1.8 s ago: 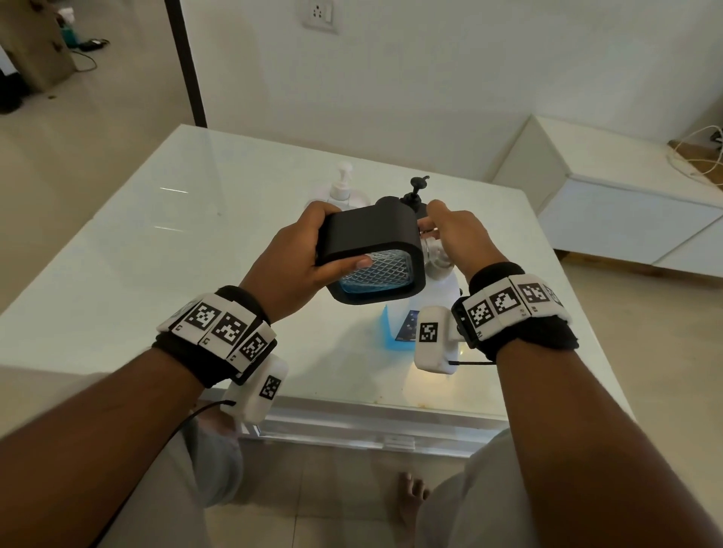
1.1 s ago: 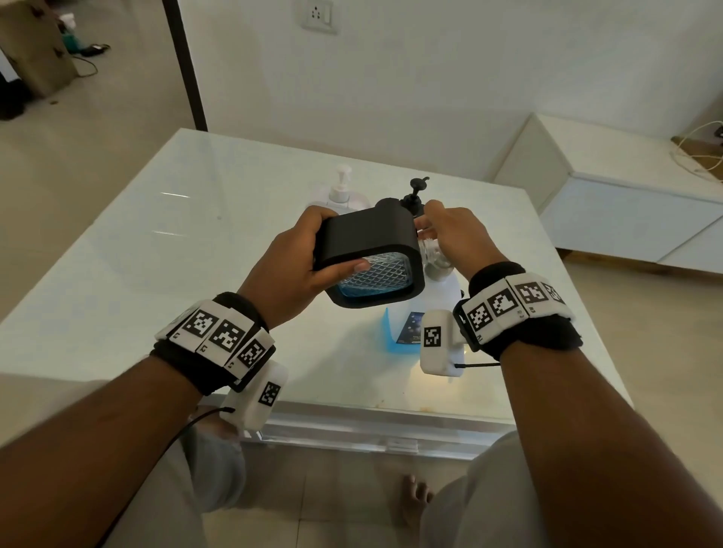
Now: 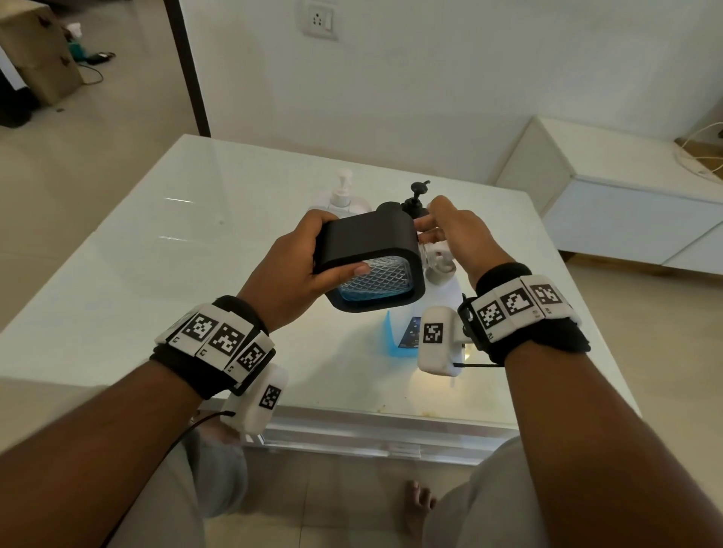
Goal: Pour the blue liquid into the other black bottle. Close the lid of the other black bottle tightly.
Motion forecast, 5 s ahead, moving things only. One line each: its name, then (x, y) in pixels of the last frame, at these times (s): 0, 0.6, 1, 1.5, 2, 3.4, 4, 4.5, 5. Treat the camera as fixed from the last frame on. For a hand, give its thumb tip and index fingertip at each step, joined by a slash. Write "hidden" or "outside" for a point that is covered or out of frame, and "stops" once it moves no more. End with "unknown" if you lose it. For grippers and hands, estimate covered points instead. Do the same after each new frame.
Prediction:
black square dispenser bottle: (371, 261) (370, 258) (364, 260) (355, 262) (351, 258) (323, 295) (328, 301) stops
left hand: (362, 262)/(341, 225) (367, 260)/(342, 225) (356, 260)/(335, 227) (343, 262)/(325, 236) (333, 255)/(319, 233) (300, 314)/(299, 267) (303, 322)/(301, 275) (311, 321)/(308, 271) (309, 315)/(311, 273)
right hand: (432, 204)/(409, 231) (420, 220)/(409, 229) (430, 198)/(409, 235) (427, 187)/(400, 228) (432, 191)/(406, 225) (330, 291)/(347, 263) (321, 285)/(339, 239) (501, 249)/(499, 251) (455, 315)/(476, 323)

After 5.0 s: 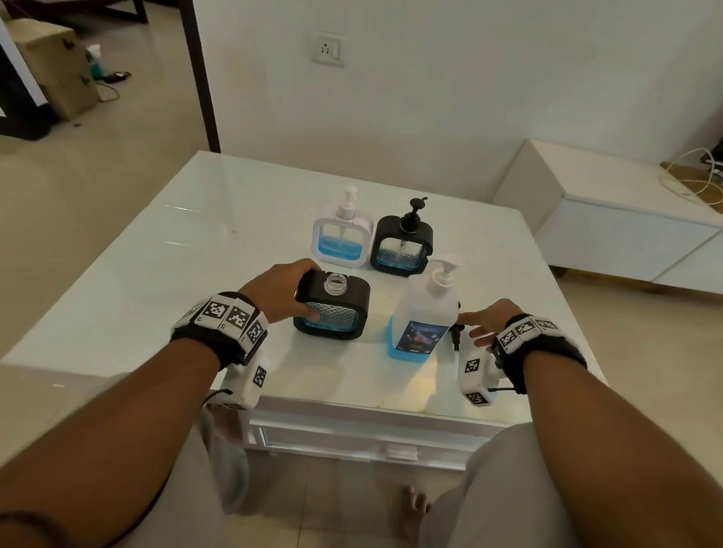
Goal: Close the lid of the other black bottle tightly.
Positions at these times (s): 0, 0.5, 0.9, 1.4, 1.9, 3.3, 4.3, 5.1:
black pump lid: (456, 333) (471, 290) (508, 187) (397, 187) (351, 233) (342, 270) stops
right hand: (450, 321)/(470, 329) (463, 294)/(472, 299) (500, 199)/(508, 187) (388, 205)/(399, 179) (347, 249)/(356, 229) (328, 284)/(342, 275) (339, 291)/(339, 258) (323, 284)/(343, 256)

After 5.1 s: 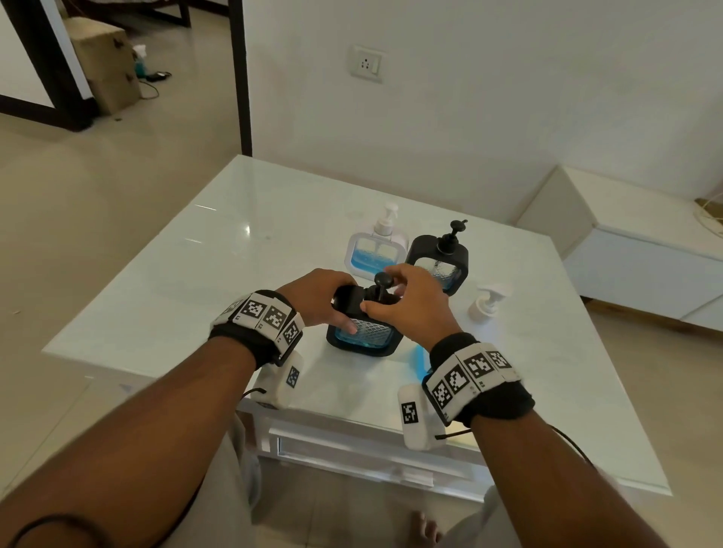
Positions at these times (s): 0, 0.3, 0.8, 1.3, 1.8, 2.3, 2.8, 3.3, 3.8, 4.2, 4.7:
black pump lid: (378, 289) (378, 289) (380, 287) (379, 289) (377, 289) (394, 294) stops
tall translucent pump bottle with blue label: (464, 327) (464, 327) (464, 327) (464, 327) (464, 327) (464, 327) (469, 345) (482, 344) (578, 357) (590, 371) (584, 370)
right hand: (361, 300)/(382, 273) (361, 286)/(387, 295) (365, 294)/(389, 293) (369, 307)/(380, 283) (371, 301)/(382, 291) (480, 232)/(481, 224) (483, 358)/(485, 310) (484, 351)/(496, 308) (585, 373)/(588, 334) (605, 389)/(595, 341) (628, 379)/(625, 305)

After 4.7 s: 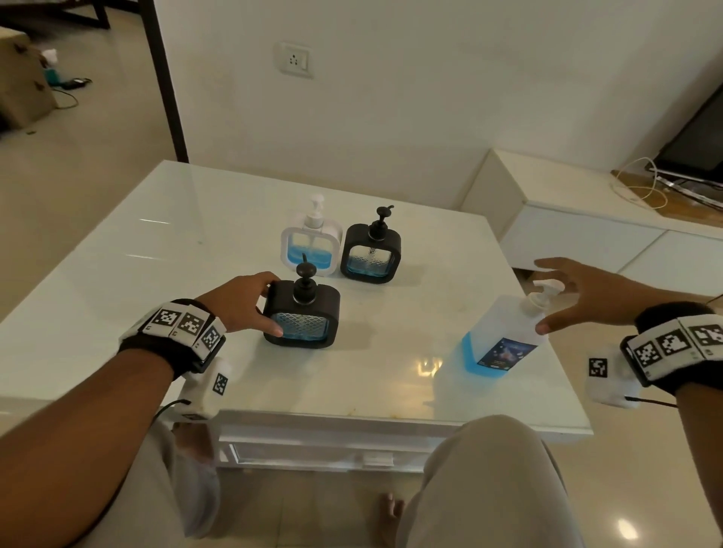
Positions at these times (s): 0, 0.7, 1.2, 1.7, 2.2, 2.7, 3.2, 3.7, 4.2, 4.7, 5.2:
black square dispenser bottle: (302, 314) (322, 316) (397, 301) (425, 287) (429, 275) (431, 265) (430, 263) (430, 263) (423, 265) stops
left hand: (281, 333)/(282, 289) (306, 332)/(303, 295) (340, 320)/(336, 282) (337, 312)/(333, 280) (334, 307)/(330, 274) (333, 308)/(332, 274) (329, 313)/(328, 276) (331, 314)/(330, 275) (327, 315)/(324, 276) (323, 314)/(323, 276) (331, 321)/(330, 282)
right hand: (536, 335)/(534, 269) (332, 321)/(336, 280) (404, 303)/(412, 277) (433, 286)/(447, 259) (437, 273)/(452, 252) (441, 264)/(449, 240) (440, 263)/(448, 242) (438, 261)/(442, 225) (383, 245)/(391, 226) (393, 259)/(392, 241) (425, 244)/(423, 226)

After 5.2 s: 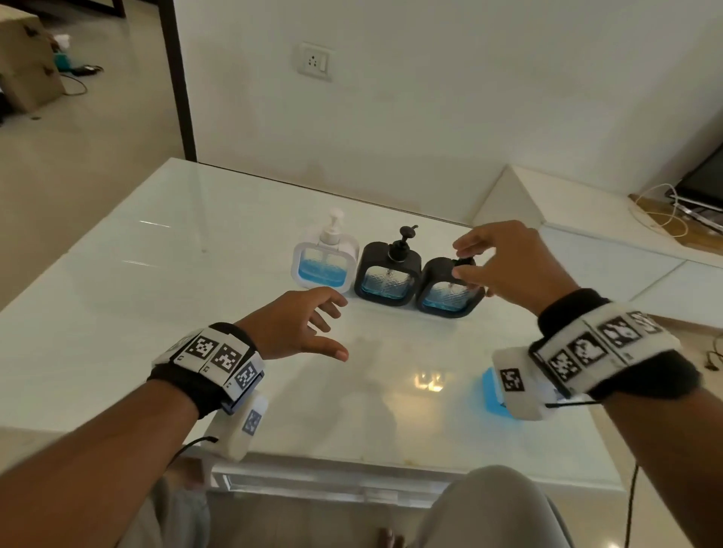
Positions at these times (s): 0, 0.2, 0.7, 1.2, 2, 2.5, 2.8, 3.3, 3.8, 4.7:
tall translucent pump bottle with blue label: (537, 382) (537, 382) (535, 378) (533, 375) (317, 262) (268, 239) (258, 229) stops
left hand: (350, 356)/(347, 306) (353, 367)/(349, 312) (358, 390)/(350, 332) (355, 388)/(349, 330) (277, 293)/(274, 261) (241, 268)/(241, 236) (241, 265)/(234, 229) (251, 276)/(243, 241) (272, 282)/(260, 252) (257, 257)/(232, 241)
right hand: (456, 272)/(454, 251) (561, 270)/(563, 255) (565, 396)/(565, 331) (535, 391)/(540, 344) (312, 268)/(333, 219) (262, 237)/(285, 200) (246, 231)/(264, 179) (249, 228)/(268, 194) (326, 178)/(333, 172) (343, 257)/(346, 240)

